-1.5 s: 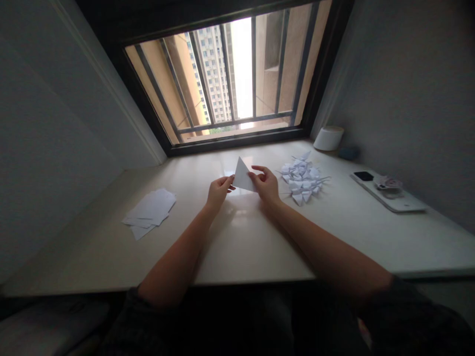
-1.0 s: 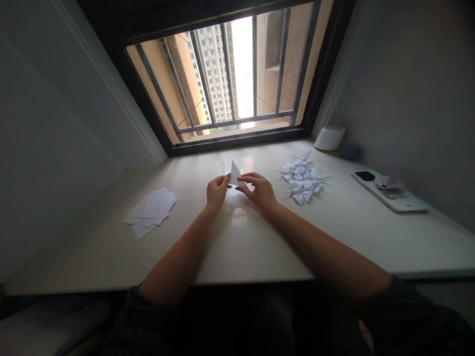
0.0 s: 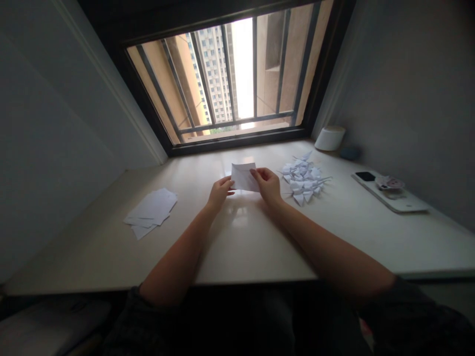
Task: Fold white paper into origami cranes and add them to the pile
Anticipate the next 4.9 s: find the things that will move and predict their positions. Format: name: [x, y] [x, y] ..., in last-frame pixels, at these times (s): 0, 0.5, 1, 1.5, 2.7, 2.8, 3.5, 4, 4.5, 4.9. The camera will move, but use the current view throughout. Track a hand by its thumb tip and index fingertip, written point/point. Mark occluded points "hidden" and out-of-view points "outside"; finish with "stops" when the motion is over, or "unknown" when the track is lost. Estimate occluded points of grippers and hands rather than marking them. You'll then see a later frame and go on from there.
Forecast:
white square of origami paper: [243, 177] [243, 171] [229, 172] [236, 169] [237, 168] [236, 172] [237, 178] [237, 179] stops
left hand: [235, 181]/[238, 178] [229, 173]/[229, 178] [213, 169]/[213, 178] [221, 171]/[221, 177] [227, 172]/[224, 166] [228, 171]/[225, 167] [234, 175]/[232, 173] stops
right hand: [252, 170]/[252, 174] [258, 171]/[264, 160] [240, 183]/[241, 173] [252, 170]/[250, 174] [252, 170]/[254, 176] [250, 172]/[252, 177] [245, 176]/[244, 170] stops

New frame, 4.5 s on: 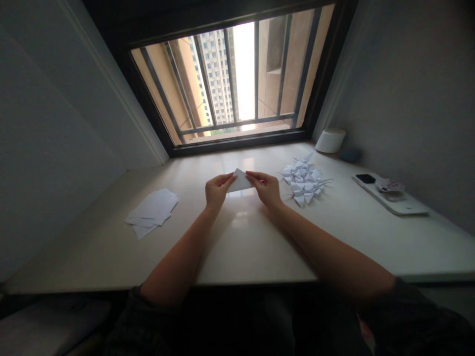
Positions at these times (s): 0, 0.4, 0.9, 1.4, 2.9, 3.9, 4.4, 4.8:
left hand: [236, 177]/[234, 173] [238, 178]/[234, 175] [238, 180]/[236, 179] [239, 181]/[236, 180] [231, 176]/[231, 181] [245, 183]/[245, 185] [249, 186]/[248, 187] [250, 187]/[249, 188]
right hand: [248, 176]/[246, 173] [249, 177]/[246, 173] [249, 178]/[246, 175] [249, 178]/[246, 175] [242, 180]/[242, 185] [246, 177]/[247, 183] [261, 167]/[260, 172] [265, 165]/[265, 171]

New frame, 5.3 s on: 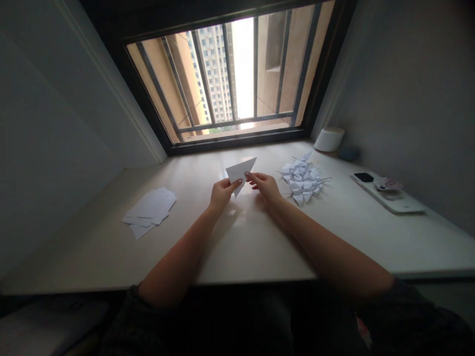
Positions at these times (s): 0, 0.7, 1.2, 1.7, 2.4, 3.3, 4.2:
white square of origami paper: [239, 173] [238, 177] [239, 180] [228, 182] [229, 181] [237, 175] [238, 168]
left hand: [242, 181]/[242, 181] [237, 176]/[236, 177] [242, 178]/[241, 182] [228, 170]/[227, 175] [228, 170]/[227, 175] [229, 170]/[232, 176] [226, 176]/[227, 176]
right hand: [248, 173]/[247, 178] [244, 177]/[243, 183] [244, 178]/[246, 185] [238, 185]/[241, 189] [235, 190]/[237, 174] [248, 175]/[246, 177] [256, 168]/[250, 169]

